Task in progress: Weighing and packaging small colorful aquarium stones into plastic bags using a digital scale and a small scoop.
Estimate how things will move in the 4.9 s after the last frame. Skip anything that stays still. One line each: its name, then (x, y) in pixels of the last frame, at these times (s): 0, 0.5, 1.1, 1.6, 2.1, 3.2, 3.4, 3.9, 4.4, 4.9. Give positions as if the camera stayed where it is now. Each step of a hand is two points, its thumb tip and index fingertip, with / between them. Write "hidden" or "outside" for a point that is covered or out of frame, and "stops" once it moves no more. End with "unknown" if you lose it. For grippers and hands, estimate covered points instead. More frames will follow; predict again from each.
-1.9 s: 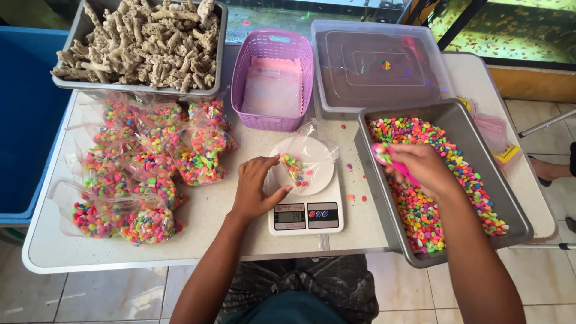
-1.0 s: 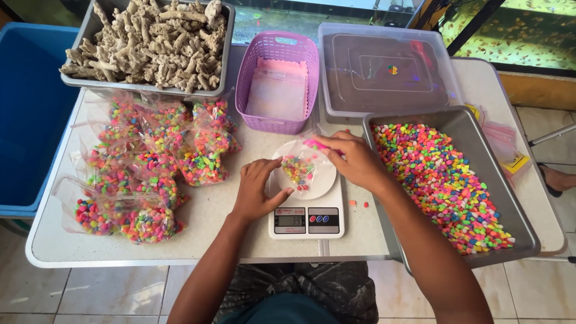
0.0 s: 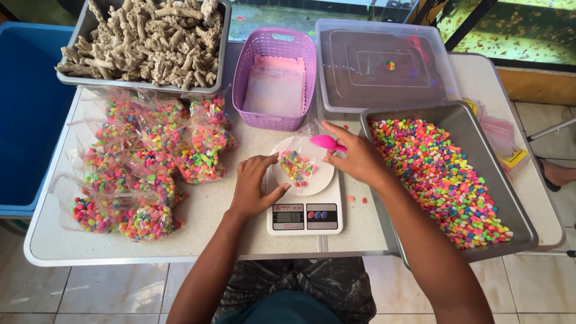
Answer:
small pink plastic scoop: (327, 142) (330, 137) (396, 121) (418, 143) (399, 159) (380, 143) (342, 139) (308, 137) (382, 116) (409, 131)
left hand: (289, 186)/(279, 155) (289, 186)/(278, 154) (290, 188)/(280, 156) (289, 188)/(281, 159) (289, 186)/(279, 157) (265, 162)/(256, 151) stops
right hand: (325, 161)/(319, 123) (324, 158)/(321, 121) (395, 131)/(395, 112) (429, 145)/(420, 136) (404, 162)/(400, 153) (385, 143)/(379, 131) (348, 140)/(342, 124) (326, 148)/(308, 132) (384, 126)/(383, 106) (413, 136)/(408, 125)

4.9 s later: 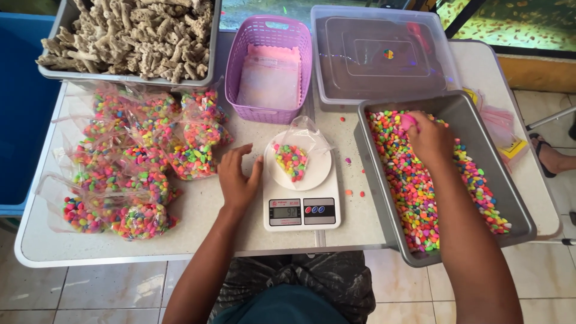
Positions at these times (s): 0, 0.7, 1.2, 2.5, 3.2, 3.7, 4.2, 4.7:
small pink plastic scoop: (409, 122) (399, 144) (408, 145) (308, 134) (428, 122) (400, 143) (394, 151) (406, 142)
right hand: (412, 128)/(407, 116) (398, 152)/(392, 146) (410, 142)/(404, 135) (329, 145)/(311, 135) (437, 124)/(436, 120) (405, 150)/(400, 148) (397, 155)/(390, 152) (412, 139)/(403, 135)

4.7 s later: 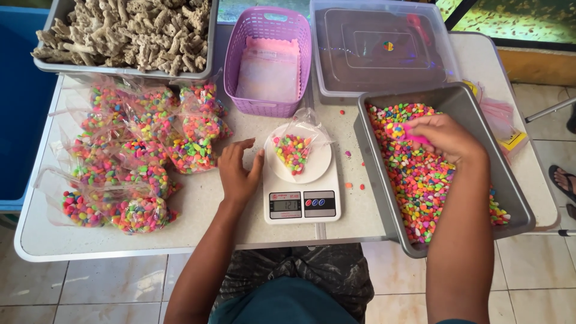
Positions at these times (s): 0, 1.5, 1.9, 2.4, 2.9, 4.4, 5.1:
small pink plastic scoop: (405, 134) (319, 121) (412, 106) (385, 125) (389, 140) (327, 127) (345, 109)
right hand: (411, 131)/(402, 127) (341, 137)/(322, 119) (417, 111)/(419, 100) (394, 132)/(383, 120) (392, 143)/(389, 141) (340, 138)/(331, 116) (362, 120)/(350, 108)

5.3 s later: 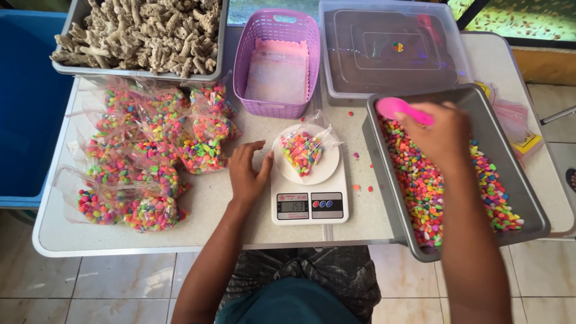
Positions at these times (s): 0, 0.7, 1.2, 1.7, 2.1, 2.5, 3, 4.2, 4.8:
small pink plastic scoop: (400, 110) (419, 157) (414, 152) (411, 148) (405, 144) (403, 144) (408, 138) (334, 131) (334, 126)
right hand: (400, 119)/(410, 107) (413, 156)/(432, 159) (408, 152)/(419, 166) (403, 149)/(415, 162) (403, 144)/(408, 155) (401, 147)/(406, 156) (403, 147)/(408, 143) (343, 140)/(333, 126) (355, 133)/(343, 126)

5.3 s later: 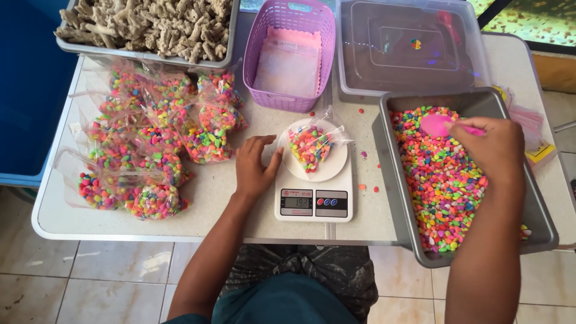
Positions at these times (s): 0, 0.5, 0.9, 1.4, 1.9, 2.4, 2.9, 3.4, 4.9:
small pink plastic scoop: (443, 126) (436, 175) (424, 168) (421, 164) (417, 161) (416, 158) (426, 145) (387, 129) (430, 139)
right hand: (450, 126)/(457, 124) (440, 179)/(450, 172) (428, 166)/(437, 174) (418, 161)/(432, 174) (416, 157)/(420, 167) (417, 153)/(420, 153) (436, 141)/(442, 159) (402, 137)/(397, 130) (433, 144)/(437, 146)

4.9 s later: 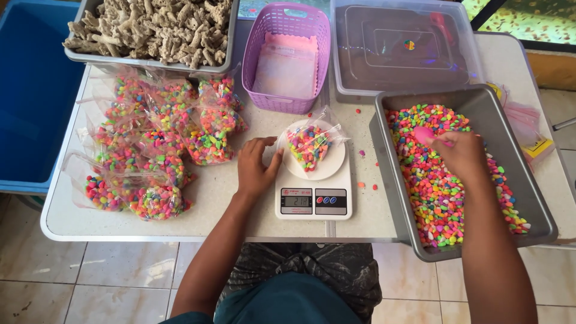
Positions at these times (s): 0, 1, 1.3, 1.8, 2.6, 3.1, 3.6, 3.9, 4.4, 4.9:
small pink plastic scoop: (427, 136) (406, 141) (406, 140) (408, 143) (410, 133) (401, 118) (338, 129) (338, 118) (442, 112) (428, 122)
right hand: (429, 141)/(434, 143) (410, 142)/(409, 149) (406, 142)/(406, 145) (410, 139)/(411, 148) (419, 124)/(427, 144) (411, 112)/(417, 132) (347, 129)/(341, 124) (356, 126)/(351, 120) (458, 122)/(457, 114) (430, 131)/(436, 128)

